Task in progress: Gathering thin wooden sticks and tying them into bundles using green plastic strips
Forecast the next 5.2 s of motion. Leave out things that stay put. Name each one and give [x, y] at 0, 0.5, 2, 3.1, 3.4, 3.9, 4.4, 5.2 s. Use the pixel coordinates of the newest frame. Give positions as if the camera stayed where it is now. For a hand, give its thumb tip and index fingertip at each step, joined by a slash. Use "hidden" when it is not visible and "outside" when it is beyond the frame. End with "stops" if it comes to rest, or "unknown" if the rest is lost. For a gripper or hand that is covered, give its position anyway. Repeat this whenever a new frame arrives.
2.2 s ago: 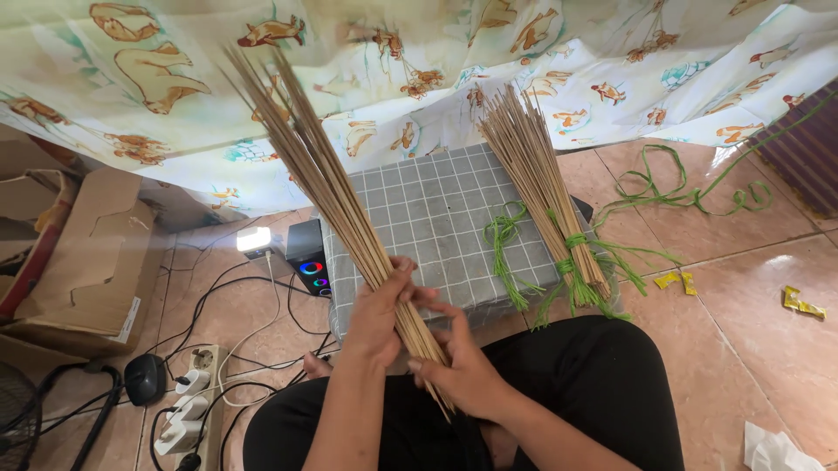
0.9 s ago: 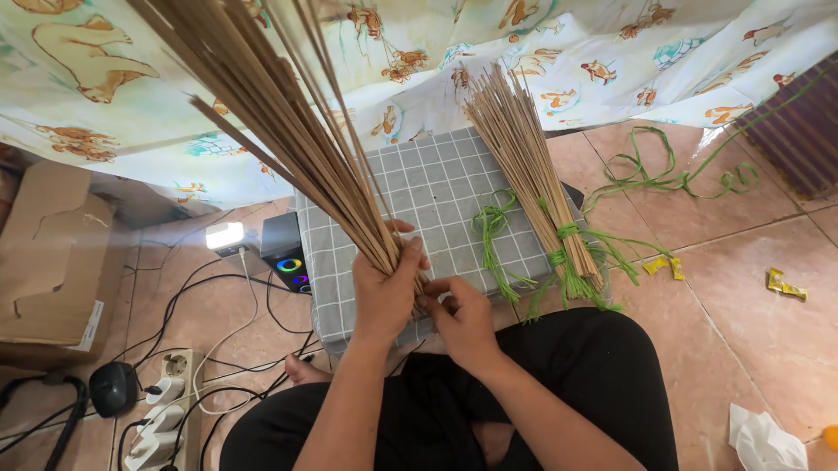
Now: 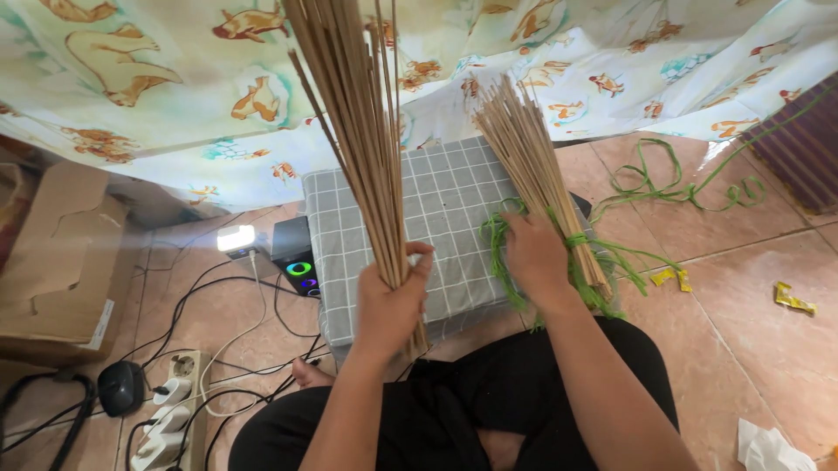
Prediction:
bundle of thin wooden sticks: [369, 183] [436, 180] [325, 204] [354, 196] [436, 197] [443, 186] [465, 186] [266, 189]
green plastic strip: [498, 246] [454, 279] [521, 289] [454, 302] [455, 299] [464, 285] [469, 282] [440, 266]
left hand: [425, 261]/[429, 254] [447, 282]/[447, 279] [392, 297]/[391, 290] [404, 283]/[408, 276] [454, 318]/[452, 317] [446, 296]/[449, 303] [444, 296]/[444, 302] [364, 264]/[358, 259]
right hand: [513, 231]/[505, 218] [469, 271]/[470, 270] [764, 391]/[750, 384] [477, 288]/[473, 289] [469, 307]/[467, 298] [468, 289]/[459, 291] [474, 282]/[471, 285] [504, 266]/[503, 267]

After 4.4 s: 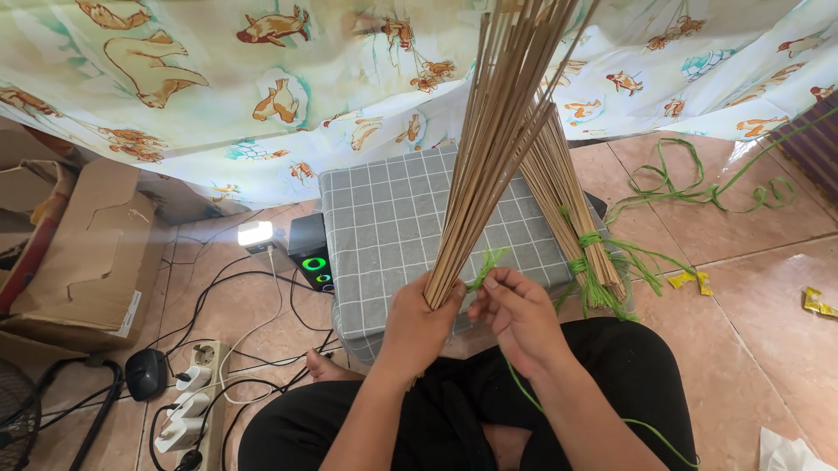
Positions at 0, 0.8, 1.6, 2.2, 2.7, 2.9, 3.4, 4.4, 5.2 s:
bundle of thin wooden sticks: [482, 183] [293, 183] [449, 198] [428, 211] [391, 211] [352, 205] [367, 202] [332, 178] [320, 205]
green plastic strip: [483, 277] [456, 260] [467, 319] [456, 322] [489, 328] [521, 336] [567, 374] [517, 355] [511, 347]
left hand: [459, 290]/[459, 296] [382, 257]/[377, 252] [467, 292]/[467, 294] [457, 294]/[454, 302] [422, 273]/[420, 293] [395, 263]/[394, 285] [418, 270]/[428, 266] [444, 234]/[450, 239] [425, 242]/[442, 258]
right hand: [489, 277]/[485, 280] [518, 263]/[518, 264] [495, 287]/[486, 294] [489, 294]/[490, 274] [568, 280]/[546, 246] [615, 293]/[588, 266] [692, 269]/[682, 264] [483, 291]/[481, 267] [495, 278]/[488, 279]

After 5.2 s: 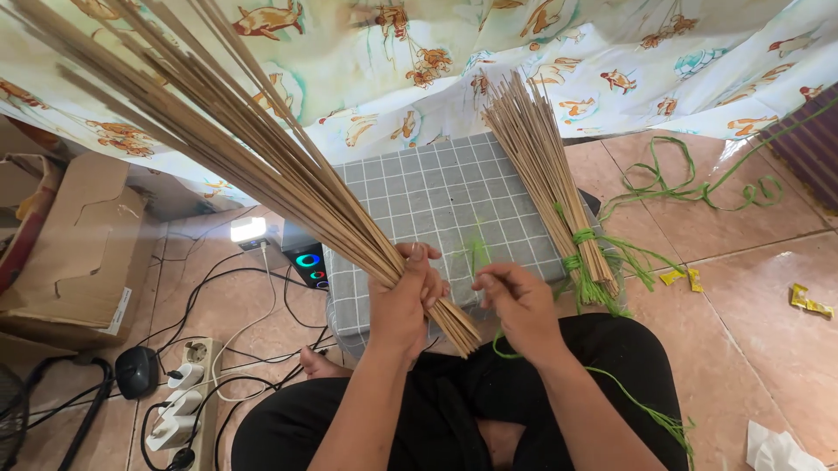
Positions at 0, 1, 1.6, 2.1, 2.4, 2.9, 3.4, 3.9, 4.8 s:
bundle of thin wooden sticks: [308, 203] [332, 215] [276, 353] [308, 413] [418, 317] [333, 428] [468, 381] [219, 350] [233, 432]
green plastic strip: [501, 343] [470, 382] [474, 398] [479, 417] [479, 344] [515, 318] [529, 362] [521, 376] [535, 412]
left hand: [414, 240]/[432, 256] [426, 262]/[428, 253] [455, 388]/[441, 374] [518, 394]/[498, 367] [425, 347]/[418, 352] [444, 378]/[428, 391] [477, 426]/[483, 414] [450, 374]/[442, 384] [461, 412]/[450, 410]
right hand: [486, 274]/[479, 276] [455, 350]/[458, 352] [490, 409]/[495, 383] [526, 363]/[510, 265] [538, 363]/[518, 315] [531, 324]/[522, 323] [499, 395]/[485, 397] [567, 423]/[540, 396] [498, 432]/[476, 418]

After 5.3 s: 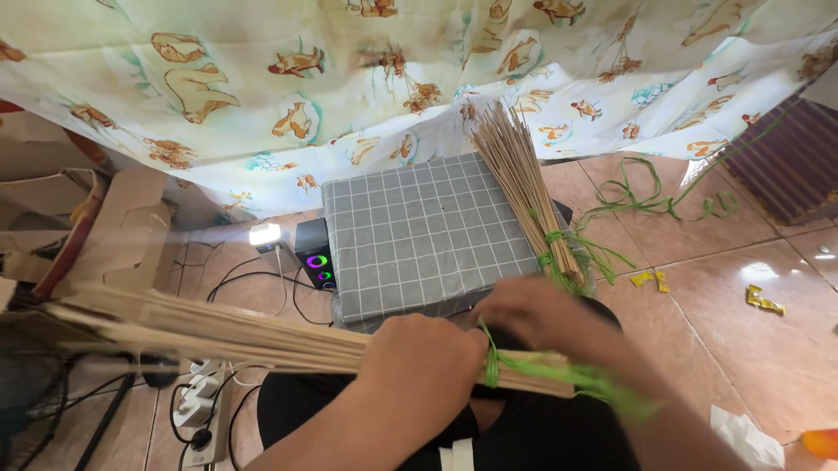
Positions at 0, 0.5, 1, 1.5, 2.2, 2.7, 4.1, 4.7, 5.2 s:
bundle of thin wooden sticks: [295, 344] [289, 359] [286, 363] [269, 361] [297, 414] [420, 367] [422, 359] [416, 338] [420, 333]
green plastic strip: [495, 365] [491, 375] [496, 386] [483, 382] [474, 379] [448, 300] [439, 272] [457, 261] [464, 261]
left hand: [465, 358]/[452, 356] [482, 389]/[444, 372] [482, 399]/[453, 383] [449, 375]/[439, 379] [496, 424]/[454, 419] [429, 261]/[462, 294] [448, 269]/[447, 257] [428, 253]/[452, 228] [434, 274]/[454, 253]
right hand: [489, 320]/[480, 319] [494, 314]/[481, 304] [504, 332]/[501, 328] [505, 328]/[501, 324] [474, 340]/[483, 354] [474, 314]/[473, 317] [444, 278]/[438, 262] [447, 265]/[437, 267] [447, 267]/[446, 285]

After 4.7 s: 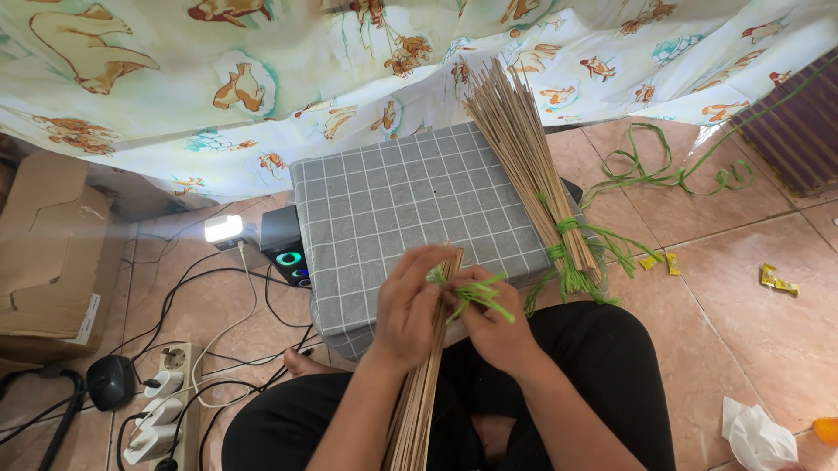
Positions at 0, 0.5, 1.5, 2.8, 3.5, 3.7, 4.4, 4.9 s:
green plastic strip: [465, 290] [474, 291] [471, 278] [442, 286] [434, 288] [428, 294] [423, 293] [431, 301]
left hand: [429, 286]/[459, 251] [436, 308]/[460, 279] [442, 298]/[452, 296] [425, 299]/[439, 306] [422, 291]/[427, 295] [412, 286]/[415, 289] [405, 278]/[398, 289] [404, 286]/[409, 304]
right hand: [450, 291]/[438, 293] [453, 301]/[452, 322] [460, 290]/[450, 285] [447, 295]/[468, 264] [441, 303]/[442, 293] [444, 311]/[446, 325] [456, 317]/[450, 312] [480, 309]/[460, 264]

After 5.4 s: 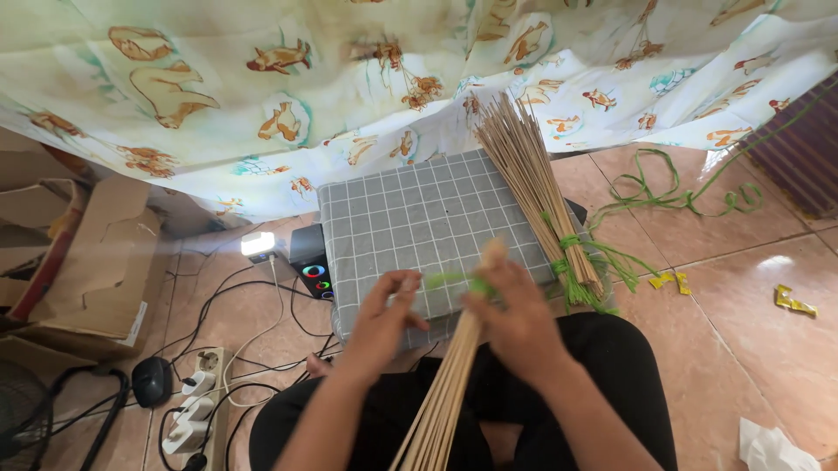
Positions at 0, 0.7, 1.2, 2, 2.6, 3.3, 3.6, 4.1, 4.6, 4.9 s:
bundle of thin wooden sticks: [445, 392] [528, 114] [536, 159] [409, 263] [402, 305] [307, 259] [310, 276] [332, 273] [335, 262] [405, 254]
green plastic strip: [477, 284] [496, 260] [554, 333] [447, 426] hidden hidden hidden hidden hidden [404, 431]
left hand: [410, 285]/[420, 280] [414, 329]/[413, 321] [388, 313]/[381, 301] [443, 315]/[433, 291] [337, 336]/[335, 311] [286, 311]/[273, 309] [269, 329]/[264, 327] [286, 331]/[280, 318] [306, 330]/[288, 328] [426, 330]/[429, 334]
right hand: [473, 305]/[465, 296] [490, 256]/[493, 243] [549, 286]/[578, 242] [440, 375]/[443, 317] [552, 266]/[577, 231] [560, 272]/[569, 233] [561, 273]/[569, 233] [561, 273]/[569, 233] [557, 272]/[568, 232] [560, 264]/[590, 244]

